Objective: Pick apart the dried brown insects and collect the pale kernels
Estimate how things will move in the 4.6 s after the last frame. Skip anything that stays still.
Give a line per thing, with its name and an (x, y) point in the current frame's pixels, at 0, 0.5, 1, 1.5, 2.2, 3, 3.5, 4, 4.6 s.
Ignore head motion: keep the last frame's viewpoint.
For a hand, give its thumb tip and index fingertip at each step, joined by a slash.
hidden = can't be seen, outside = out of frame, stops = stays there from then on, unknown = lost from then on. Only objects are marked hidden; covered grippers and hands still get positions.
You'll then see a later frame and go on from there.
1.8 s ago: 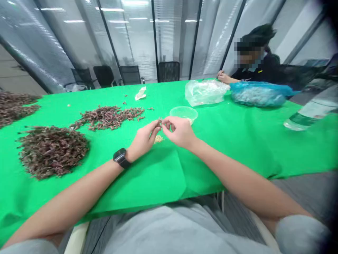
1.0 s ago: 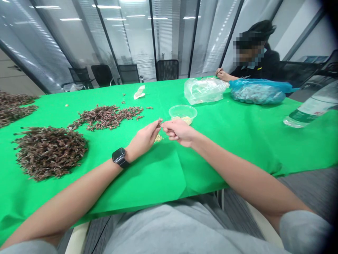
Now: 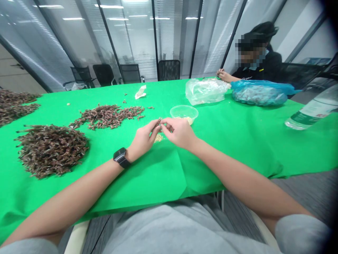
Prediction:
left hand: (160, 129)/(162, 121) (160, 129)/(162, 121) (161, 131)/(165, 122) (162, 132)/(168, 126) (163, 133)/(167, 123) (164, 133)/(168, 125) (161, 128)/(163, 119) (162, 130)/(165, 121) (163, 131)/(166, 123)
right hand: (162, 127)/(161, 128) (162, 128)/(164, 132) (162, 127)/(166, 133) (164, 130)/(166, 133) (162, 132)/(171, 135) (166, 129)/(171, 130) (162, 126)/(161, 126) (161, 127)/(164, 132) (161, 127)/(165, 129)

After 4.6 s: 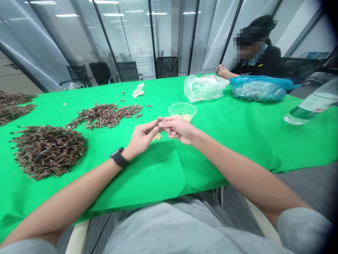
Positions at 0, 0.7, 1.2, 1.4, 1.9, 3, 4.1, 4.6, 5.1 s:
left hand: (161, 129)/(164, 121) (162, 130)/(163, 119) (162, 130)/(155, 128) (161, 129)/(155, 128) (161, 130)/(156, 129) (165, 133)/(160, 129) (156, 124)/(153, 124) stops
right hand: (159, 125)/(163, 127) (158, 122)/(159, 125) (158, 124)/(160, 126) (158, 124)/(159, 126) (158, 124)/(160, 125) (158, 122)/(160, 124) (158, 146)/(158, 145) (161, 147)/(159, 150) (157, 147)/(157, 147)

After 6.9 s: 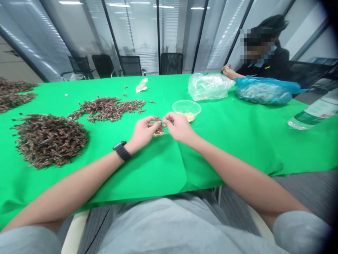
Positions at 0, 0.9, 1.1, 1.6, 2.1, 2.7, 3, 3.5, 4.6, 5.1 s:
left hand: (164, 122)/(161, 122) (165, 123)/(165, 122) (165, 124)/(166, 122) (166, 123)/(165, 125) (167, 124)/(166, 125) (167, 125)/(168, 126) (166, 127)/(167, 128) (168, 125)/(168, 131) (168, 124)/(168, 128) (167, 123)/(167, 128)

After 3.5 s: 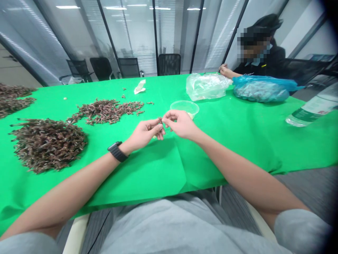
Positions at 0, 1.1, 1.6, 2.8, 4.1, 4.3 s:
left hand: (166, 126)/(166, 132) (166, 125)/(166, 129) (165, 124)/(165, 129) (164, 123)/(165, 123) (165, 125)/(165, 129) (164, 125)/(166, 131)

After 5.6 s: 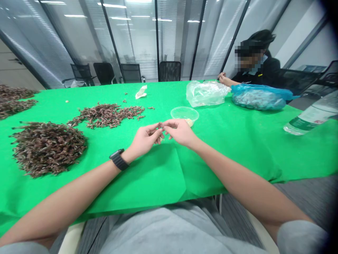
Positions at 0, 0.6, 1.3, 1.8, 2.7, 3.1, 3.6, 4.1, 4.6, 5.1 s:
left hand: (166, 130)/(166, 131) (164, 130)/(164, 129) (163, 130)/(163, 131) (162, 128)/(161, 134) (165, 130)/(162, 138) (165, 133)/(163, 137) (164, 130)/(165, 132) (163, 132)/(164, 136) (164, 131)/(163, 138) (164, 132)/(162, 138)
right hand: (163, 128)/(160, 130) (160, 135)/(155, 135) (161, 133)/(157, 133) (161, 132)/(162, 126) (162, 129)/(159, 128) (162, 130)/(159, 130) (162, 126)/(163, 128) (163, 127)/(164, 131) (162, 127)/(164, 128) (163, 128)/(164, 131)

